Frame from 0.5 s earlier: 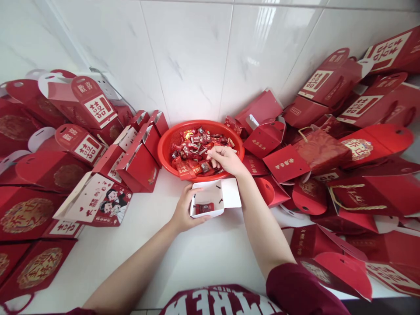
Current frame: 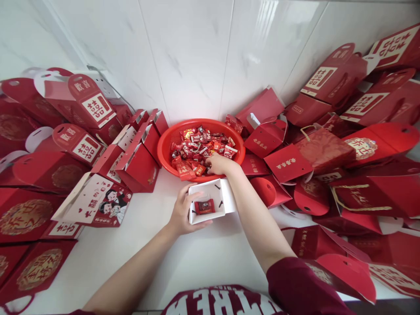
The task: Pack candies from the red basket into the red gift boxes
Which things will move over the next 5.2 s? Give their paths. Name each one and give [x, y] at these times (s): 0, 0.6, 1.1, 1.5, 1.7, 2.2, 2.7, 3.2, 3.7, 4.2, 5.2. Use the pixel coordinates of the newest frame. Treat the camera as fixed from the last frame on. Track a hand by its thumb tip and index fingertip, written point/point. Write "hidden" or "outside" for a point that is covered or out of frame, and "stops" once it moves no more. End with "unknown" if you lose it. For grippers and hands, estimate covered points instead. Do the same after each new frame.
red gift box with gold characters and white lining: [207, 202] [207, 201] [210, 203] [211, 203] [211, 206] [210, 204] [211, 205] [211, 204] [211, 206] [211, 211] [214, 214]
small orange-red wrapped candy: hidden [199, 170] [200, 157] [207, 188] [214, 203] [214, 203] [214, 203] [214, 203] [214, 203] [214, 203] hidden
red and white wrapped candy bar: hidden hidden hidden hidden hidden hidden hidden hidden [197, 133] [214, 183] hidden
left hand: [209, 221]/[202, 194] [210, 218]/[204, 190] [211, 221]/[205, 186] [212, 222]/[206, 186] [211, 227]/[205, 186] [184, 179]/[186, 173] [205, 138]/[206, 137] [198, 142]/[195, 139] [199, 138]/[197, 134] [211, 183]/[213, 180] [191, 226]/[201, 198]
right hand: [206, 171]/[206, 167] [203, 173]/[194, 172] [200, 160]/[200, 159] [226, 203]/[222, 190] [213, 229]/[209, 215] [215, 221]/[213, 221] [213, 223]/[213, 222] [215, 224]/[215, 222] [216, 226]/[214, 225] [215, 231]/[213, 225] [218, 245]/[219, 199]

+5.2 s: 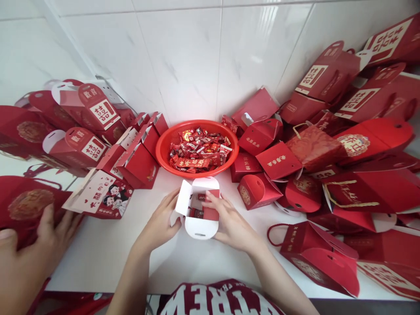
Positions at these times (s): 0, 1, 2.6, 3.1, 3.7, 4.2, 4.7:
red gift box with gold characters and white lining: [202, 207] [204, 210] [65, 187] [65, 179] stops
red gift box with dark red cord handles: [320, 255] [320, 255] [320, 255] [320, 255] [321, 251] [194, 225] [200, 207]
left hand: [182, 218]/[191, 193] [190, 214]/[192, 193] [68, 178]/[63, 177] [60, 165]/[36, 159] [166, 200]/[180, 184] [178, 216]/[185, 205] [192, 210]/[198, 188]
right hand: [204, 235]/[206, 193] [207, 212]/[214, 188] [197, 236]/[189, 235] [197, 233]/[190, 232] [324, 243]/[342, 228] [249, 229]/[238, 216] [213, 218]/[204, 204]

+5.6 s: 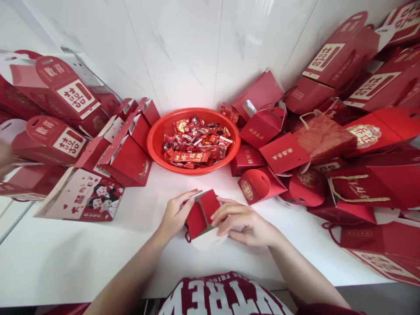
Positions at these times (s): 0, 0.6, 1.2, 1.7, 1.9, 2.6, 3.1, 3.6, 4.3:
red gift box with dark red cord handles: [203, 216] [203, 214] [208, 210] [210, 208] [207, 202] [208, 213] [206, 210] [207, 206] [206, 207]
left hand: [195, 197]/[202, 193] [201, 216]/[204, 191] [205, 233]/[203, 188] [206, 228]/[200, 184] [203, 223]/[193, 179] [211, 237]/[211, 189] [194, 211]/[194, 192] [209, 231]/[193, 185] [183, 220]/[183, 185]
right hand: [224, 234]/[221, 238] [208, 229]/[205, 224] [228, 218]/[226, 217] [234, 200]/[236, 203] [231, 194]/[231, 191] [213, 232]/[211, 190] [211, 233]/[209, 190] [208, 234]/[219, 179] [210, 228]/[219, 179]

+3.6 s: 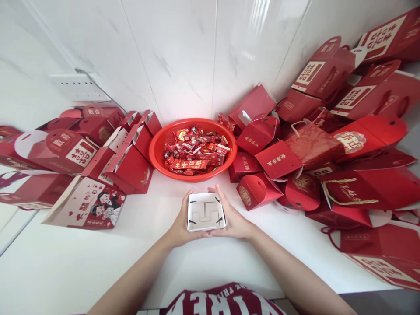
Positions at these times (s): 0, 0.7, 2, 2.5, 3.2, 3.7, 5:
red patterned candy packet: hidden hidden hidden hidden [199, 202] [209, 215] [209, 215]
red candy packet with gold lettering: hidden hidden hidden hidden hidden [199, 194] [201, 225]
left hand: [209, 237]/[193, 191] [183, 225]/[184, 191] [179, 148]/[185, 148] [179, 138]/[178, 131] [204, 191]/[211, 183] [205, 183]/[207, 185] [180, 135]/[179, 134]
right hand: [208, 240]/[218, 185] [210, 233]/[218, 184] [210, 239]/[210, 191] stops

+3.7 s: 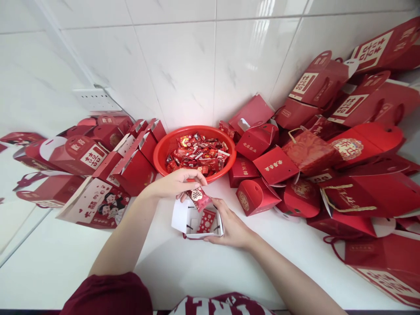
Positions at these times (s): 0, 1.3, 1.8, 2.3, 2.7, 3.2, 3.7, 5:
red candy packet with gold lettering: [199, 198] [199, 228] [199, 228] [199, 228] [199, 228] [199, 228] [199, 228] hidden
red wrapped candy: hidden hidden hidden hidden hidden [181, 140] [184, 143] [194, 216]
left hand: [202, 186]/[205, 189] [183, 142]/[182, 141] [183, 144]/[182, 145] unknown
right hand: [206, 243]/[208, 198] [206, 244]/[208, 198] [206, 244]/[207, 199] [206, 245]/[207, 199] [206, 244]/[206, 199] [206, 245]/[206, 200] [206, 243]/[207, 199] [214, 226]/[232, 190]

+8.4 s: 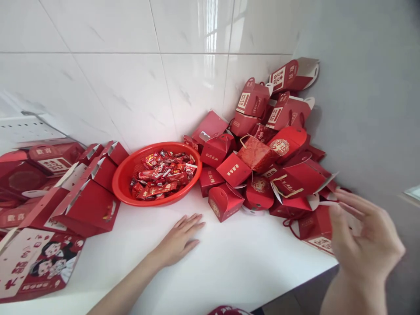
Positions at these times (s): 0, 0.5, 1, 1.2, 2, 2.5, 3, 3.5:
red gift box with gold rope handles: [301, 179] [305, 179] [186, 238] [183, 243] [184, 240] [185, 242] [189, 240] [192, 250]
left hand: [198, 241]/[206, 224] [199, 240]/[206, 223] [173, 237]/[177, 230] [156, 226]/[162, 218] [163, 261]/[169, 251] [160, 236]/[165, 234] [163, 243]/[173, 218] [186, 293]/[181, 225]

